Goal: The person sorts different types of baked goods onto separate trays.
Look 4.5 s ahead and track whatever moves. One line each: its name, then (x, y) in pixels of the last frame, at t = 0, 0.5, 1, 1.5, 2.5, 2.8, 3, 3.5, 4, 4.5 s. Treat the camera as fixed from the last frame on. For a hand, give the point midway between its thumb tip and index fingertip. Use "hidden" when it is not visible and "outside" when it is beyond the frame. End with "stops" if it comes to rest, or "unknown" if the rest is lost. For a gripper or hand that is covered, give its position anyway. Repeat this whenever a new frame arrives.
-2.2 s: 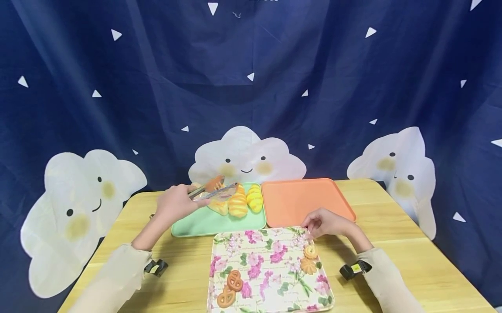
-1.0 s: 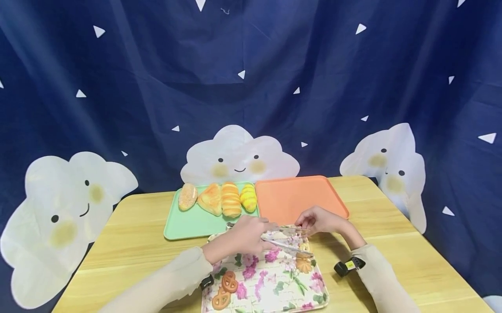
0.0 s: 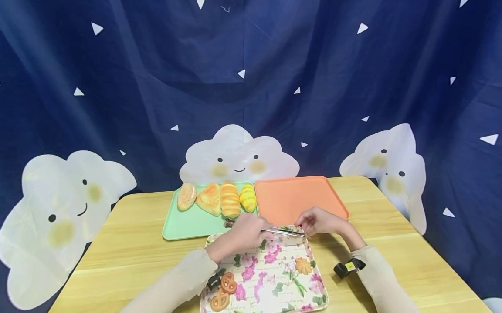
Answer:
metal tongs: (271, 230) (261, 227) (245, 201) (242, 183) (246, 185) (247, 182) (246, 182) (243, 187) (249, 200) (265, 227)
small round pale cookie: (299, 237) (290, 234) (271, 201) (264, 182) (266, 193) stops
left hand: (275, 234) (265, 231) (249, 202) (246, 184) (246, 191) (247, 191) (246, 190) (245, 189) (252, 202) (267, 230)

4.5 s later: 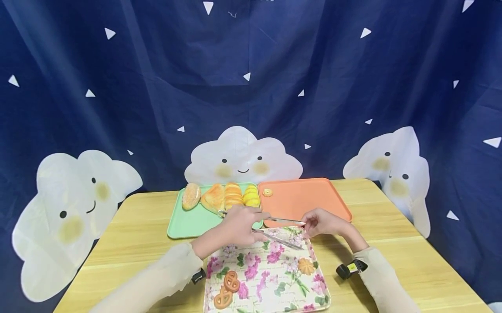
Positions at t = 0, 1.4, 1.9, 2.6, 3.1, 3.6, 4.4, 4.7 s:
metal tongs: (268, 226) (281, 246) (281, 245) (275, 244) (264, 227) (254, 197) stops
golden swirl cookie: (306, 266) (307, 263) (306, 258) (298, 253) (291, 237) (278, 196) (272, 195) (272, 196)
left hand: (270, 229) (283, 246) (283, 249) (276, 245) (268, 230) (258, 199) stops

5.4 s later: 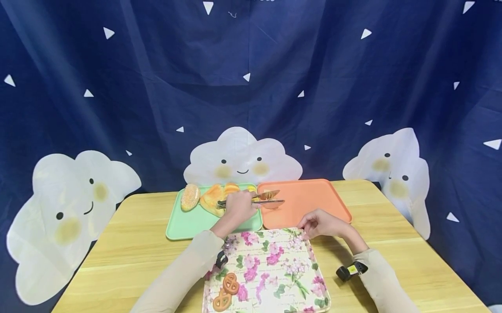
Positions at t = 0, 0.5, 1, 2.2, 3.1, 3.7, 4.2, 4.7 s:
metal tongs: (254, 199) (254, 198) (244, 201) (209, 239) (215, 248) (220, 247) (221, 242) (224, 233)
brown pretzel cookie: (231, 283) (231, 283) (231, 283) (231, 283) (238, 274) (245, 259) (246, 251) (250, 239)
left hand: (258, 201) (257, 200) (248, 202) (207, 242) (213, 250) (220, 249) (223, 247) (229, 237)

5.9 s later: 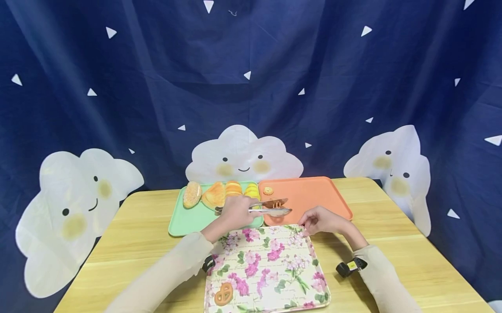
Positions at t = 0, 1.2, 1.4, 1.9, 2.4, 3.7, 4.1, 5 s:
metal tongs: (256, 209) (255, 209) (255, 209) (250, 208) (226, 216) (206, 258) (215, 250) (221, 247)
brown pretzel cookie: (224, 294) (224, 294) (224, 294) (224, 294) (224, 294) (232, 284) (244, 265) (249, 253)
left hand: (261, 209) (260, 210) (259, 211) (254, 210) (232, 220) (204, 262) (217, 254) (224, 251)

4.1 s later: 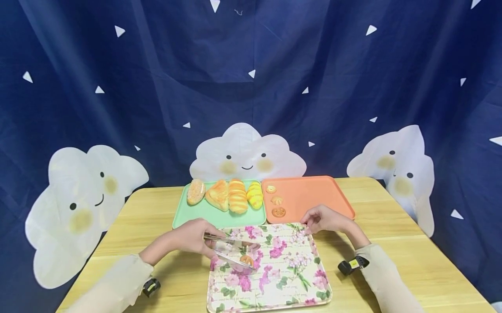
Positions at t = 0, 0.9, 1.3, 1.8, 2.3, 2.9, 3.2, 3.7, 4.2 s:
metal tongs: (218, 246) (224, 243) (226, 242) (225, 240) (225, 235) (225, 232) (226, 223) (238, 202) (257, 186)
brown pretzel cookie: (246, 262) (252, 250) (255, 250) (256, 244) (256, 241) (255, 237) (255, 227) (265, 203) (283, 185)
left hand: (220, 250) (227, 247) (229, 246) (231, 245) (232, 242) (230, 238) (230, 227) (241, 205) (261, 187)

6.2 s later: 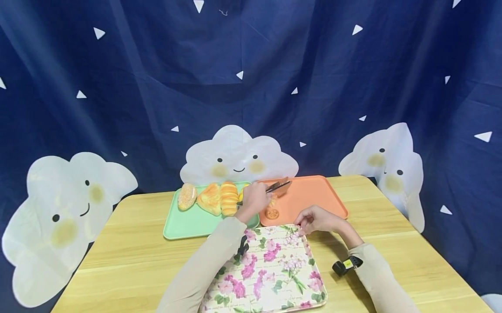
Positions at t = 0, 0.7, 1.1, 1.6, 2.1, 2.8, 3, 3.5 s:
metal tongs: (268, 190) (265, 187) (264, 187) (258, 185) (242, 182) (199, 183) (182, 185) (152, 191)
left hand: (269, 196) (265, 196) (264, 195) (263, 186) (247, 181) (201, 184) (184, 185) (151, 193)

